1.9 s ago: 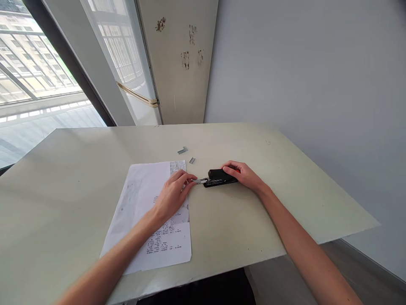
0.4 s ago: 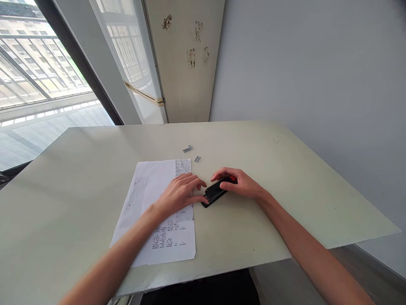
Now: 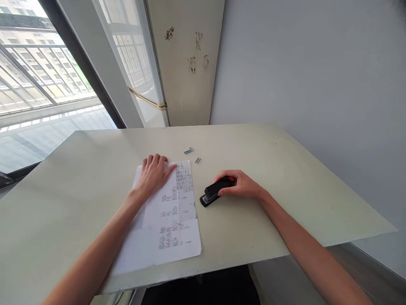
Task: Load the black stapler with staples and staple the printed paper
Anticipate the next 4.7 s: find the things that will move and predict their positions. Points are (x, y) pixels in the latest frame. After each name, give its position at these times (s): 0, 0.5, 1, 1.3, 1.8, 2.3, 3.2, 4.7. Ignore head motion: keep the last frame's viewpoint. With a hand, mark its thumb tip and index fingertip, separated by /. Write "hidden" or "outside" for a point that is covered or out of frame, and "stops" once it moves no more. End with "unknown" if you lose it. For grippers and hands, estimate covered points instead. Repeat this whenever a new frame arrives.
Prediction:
black stapler: (218, 191) (217, 191) (218, 188) (215, 192) (208, 197) (211, 197) (208, 199) (213, 198)
printed paper: (161, 216) (166, 228) (181, 230) (183, 232) (185, 235) (187, 235) (189, 232) (174, 233)
left hand: (175, 165)/(170, 164) (178, 165)/(167, 170) (186, 173)/(184, 173) (199, 233)/(206, 212) (202, 237)/(210, 214) (202, 237)/(211, 215) (204, 236)/(211, 214) (187, 235)/(198, 212)
right hand: (217, 193)/(216, 186) (216, 194)/(215, 186) (217, 183)/(215, 184) (205, 175)/(204, 178) (196, 183)/(190, 182) (199, 173)/(195, 177) (195, 178)/(193, 180) (208, 201)/(205, 193)

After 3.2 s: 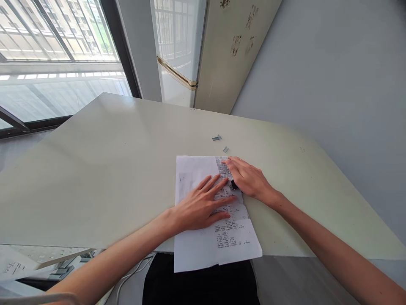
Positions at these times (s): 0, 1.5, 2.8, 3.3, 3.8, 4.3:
black stapler: (237, 185) (244, 185) (310, 156) (277, 159) (229, 168) (227, 168)
printed paper: (212, 211) (198, 208) (295, 185) (299, 184) stops
left hand: (231, 217)/(237, 199) (216, 212)/(228, 194) (287, 183)/(281, 168) (250, 166)/(248, 157) (206, 153)/(208, 154) (191, 143)/(193, 144)
right hand: (229, 162)/(221, 164) (241, 186)/(235, 178) (319, 154)/(315, 156) (282, 160)/(281, 158) (232, 170)/(230, 165) (247, 158)/(235, 158)

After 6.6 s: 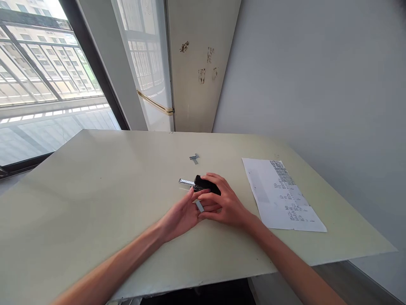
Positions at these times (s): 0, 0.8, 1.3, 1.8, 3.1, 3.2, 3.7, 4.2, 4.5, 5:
black stapler: (207, 185) (207, 185) (207, 185) (210, 187) (211, 195) (212, 195) stops
wide strip of staples: (199, 206) (300, 183) (298, 188) stops
left hand: (194, 186)/(214, 192) (178, 177)/(183, 187) (176, 184)/(175, 172) (187, 198)/(189, 179) (185, 181)/(184, 184) (186, 182)/(184, 185) (185, 184)/(183, 184) (185, 186)/(185, 187) (185, 186)/(185, 185) (184, 184)/(184, 184)
right hand: (200, 214)/(200, 200) (298, 185)/(302, 186) (247, 173)/(242, 170) (222, 173)/(212, 178) (210, 187)/(212, 197) (210, 188)/(214, 198) (212, 188)/(217, 197) (214, 188)/(213, 194) (214, 188)/(215, 193) (214, 188)/(211, 192)

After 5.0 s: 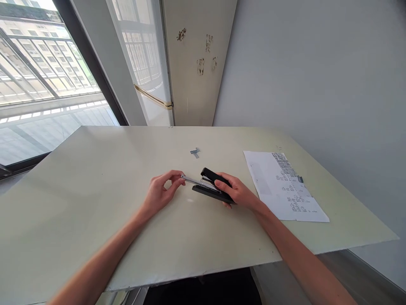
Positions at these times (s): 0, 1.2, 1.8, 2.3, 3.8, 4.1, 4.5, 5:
left hand: (184, 178)/(184, 178) (189, 188)/(197, 178) (191, 190)/(197, 182) (191, 191)/(198, 182) (194, 196)/(203, 183) (193, 196)/(199, 178) (195, 193)/(197, 183) (195, 191)/(195, 190)
right hand: (215, 181)/(212, 185) (210, 184)/(210, 178) (223, 183)/(218, 182) (227, 180)/(219, 186) (227, 182)/(219, 188) (228, 182)/(219, 184) (217, 193)/(216, 183) (219, 190)/(216, 184)

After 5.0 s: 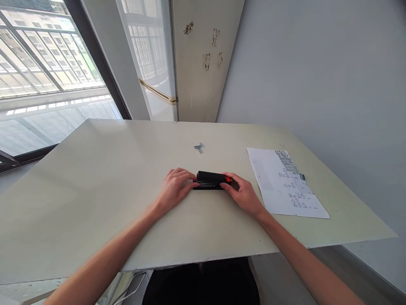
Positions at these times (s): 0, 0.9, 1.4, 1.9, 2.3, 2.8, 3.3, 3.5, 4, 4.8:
black stapler: (214, 180) (219, 175) (217, 177) (213, 175) (200, 149) (198, 146) stops
printed paper: (284, 181) (284, 181) (284, 181) (284, 181) (256, 193) (209, 208) (187, 216) (187, 216) (176, 209) (181, 203)
small strip of staples: (200, 151) (196, 150) (177, 157) (168, 147) stops
left hand: (198, 183)/(198, 183) (199, 152)/(199, 151) (183, 158)/(181, 155) (207, 179)/(200, 175) (195, 153)/(188, 152) (183, 149)/(183, 144) (153, 145)/(155, 148) (172, 163)/(169, 153) (173, 165)/(171, 148) (167, 155)/(168, 147)
right hand: (222, 182)/(219, 177) (225, 178)/(223, 173) (224, 182)/(222, 174) (272, 196)/(270, 183) (239, 220)/(243, 197) (226, 226)/(224, 201) (232, 175)/(228, 171) (233, 157)/(230, 159) (231, 156)/(228, 160) (230, 157)/(226, 160)

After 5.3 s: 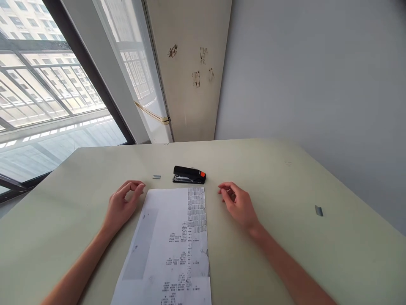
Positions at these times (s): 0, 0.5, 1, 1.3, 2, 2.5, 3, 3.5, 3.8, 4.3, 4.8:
black stapler: (190, 175) (196, 174) (230, 203) (230, 205) (228, 205) (231, 206) (238, 209) stops
small strip of staples: (157, 176) (157, 176) (157, 176) (157, 176) (157, 176) (159, 176) (185, 205) (213, 211) (209, 213) (207, 213) (205, 213)
left hand: (143, 186)/(141, 195) (143, 186)/(144, 199) (154, 185)/(153, 178) (160, 175)/(159, 174) (159, 176)/(155, 177) (161, 176)/(157, 177) (189, 209)/(188, 203) (216, 216)/(214, 211) (210, 217)/(206, 212) (222, 217)/(216, 213) (204, 217)/(202, 214)
right hand: (222, 188)/(218, 189) (198, 176)/(199, 172) (235, 207)/(231, 200) (235, 206)/(233, 203) (242, 194)/(237, 196) (236, 211)/(236, 202) (244, 219)/(247, 208) stops

